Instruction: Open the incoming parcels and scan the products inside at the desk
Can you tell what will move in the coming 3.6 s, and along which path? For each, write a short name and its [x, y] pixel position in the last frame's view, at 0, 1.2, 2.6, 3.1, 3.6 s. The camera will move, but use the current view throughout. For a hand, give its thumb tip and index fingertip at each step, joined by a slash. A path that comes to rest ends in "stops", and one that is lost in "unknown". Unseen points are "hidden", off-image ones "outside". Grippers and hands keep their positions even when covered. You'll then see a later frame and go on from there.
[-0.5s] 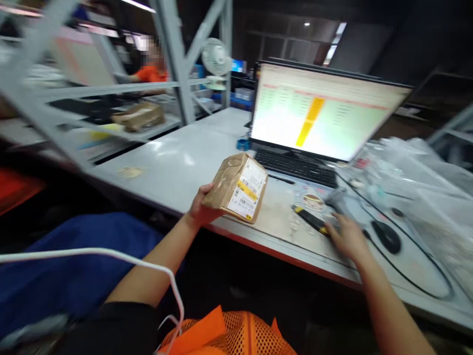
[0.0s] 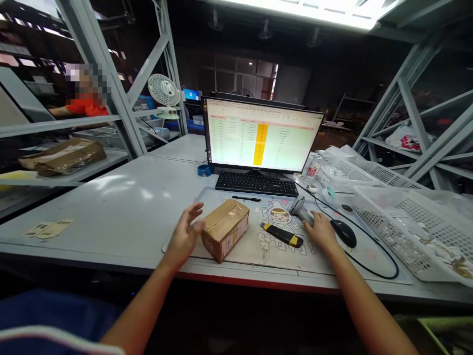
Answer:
small cardboard box: [225, 229] [232, 220] [228, 215] stops
grey barcode scanner: [305, 213] [293, 216] [299, 221] stops
black computer mouse: [344, 233] [344, 233] [339, 229] [338, 228] [336, 226]
left hand: [213, 222]/[204, 204] [223, 226]/[213, 197] unknown
right hand: [305, 220]/[310, 212] [293, 227]/[294, 220] [336, 227]/[340, 219] unknown

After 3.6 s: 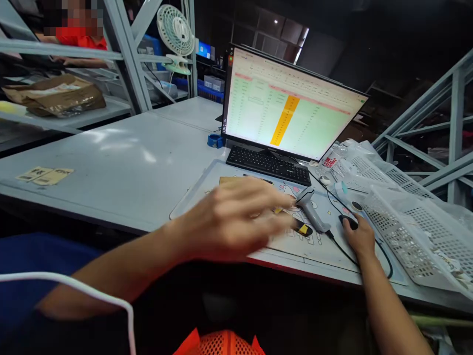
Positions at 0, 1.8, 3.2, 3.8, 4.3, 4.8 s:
small cardboard box: [236, 182] [239, 198] [234, 212] [234, 213] [235, 213] [224, 208]
black and yellow utility knife: [298, 225] [298, 225] [288, 219] [282, 235] [283, 241] [288, 244]
left hand: [260, 237]/[261, 208] [232, 210]/[217, 178] [222, 226]/[224, 186] [224, 228]/[225, 187] [223, 228]/[226, 191] [230, 246]/[207, 210]
right hand: [345, 218]/[351, 211] [306, 169]/[296, 150] [287, 214]/[278, 211] [277, 215]/[268, 206] [274, 223]/[265, 214] [280, 226]/[279, 217]

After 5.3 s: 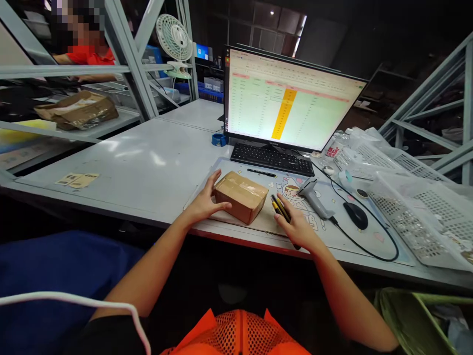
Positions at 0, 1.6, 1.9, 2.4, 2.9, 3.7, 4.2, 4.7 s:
small cardboard box: [240, 196] [242, 206] [245, 205] [246, 202] [250, 203] [242, 204] [241, 204] [246, 206]
black and yellow utility knife: [285, 217] [306, 206] [292, 213] hidden hidden [316, 223] stops
bubble-wrapped round product: hidden hidden hidden [239, 201] [239, 201] [239, 201] [239, 201] [249, 204]
left hand: [232, 205]/[218, 169] [234, 221]/[224, 183] [246, 217]/[242, 198] [246, 218]/[243, 208] [238, 207]/[243, 208] [233, 198]/[235, 195] [220, 207]/[234, 199] [231, 200]/[246, 196]
right hand: [277, 214]/[276, 196] [310, 203]/[302, 200] [295, 212]/[291, 203] [251, 181]/[256, 190] [250, 178]/[262, 190] [253, 201]/[241, 193] [256, 214]/[243, 215] [275, 230]/[277, 222]

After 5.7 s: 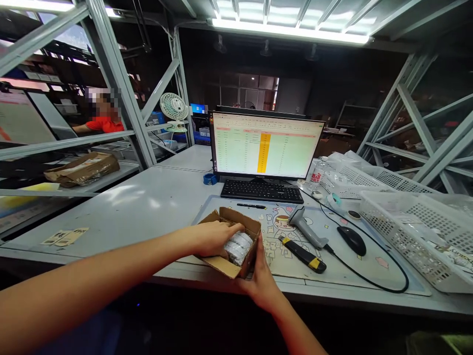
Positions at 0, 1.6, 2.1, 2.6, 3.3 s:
bubble-wrapped round product: [237, 247] hidden hidden [221, 223] [239, 220]

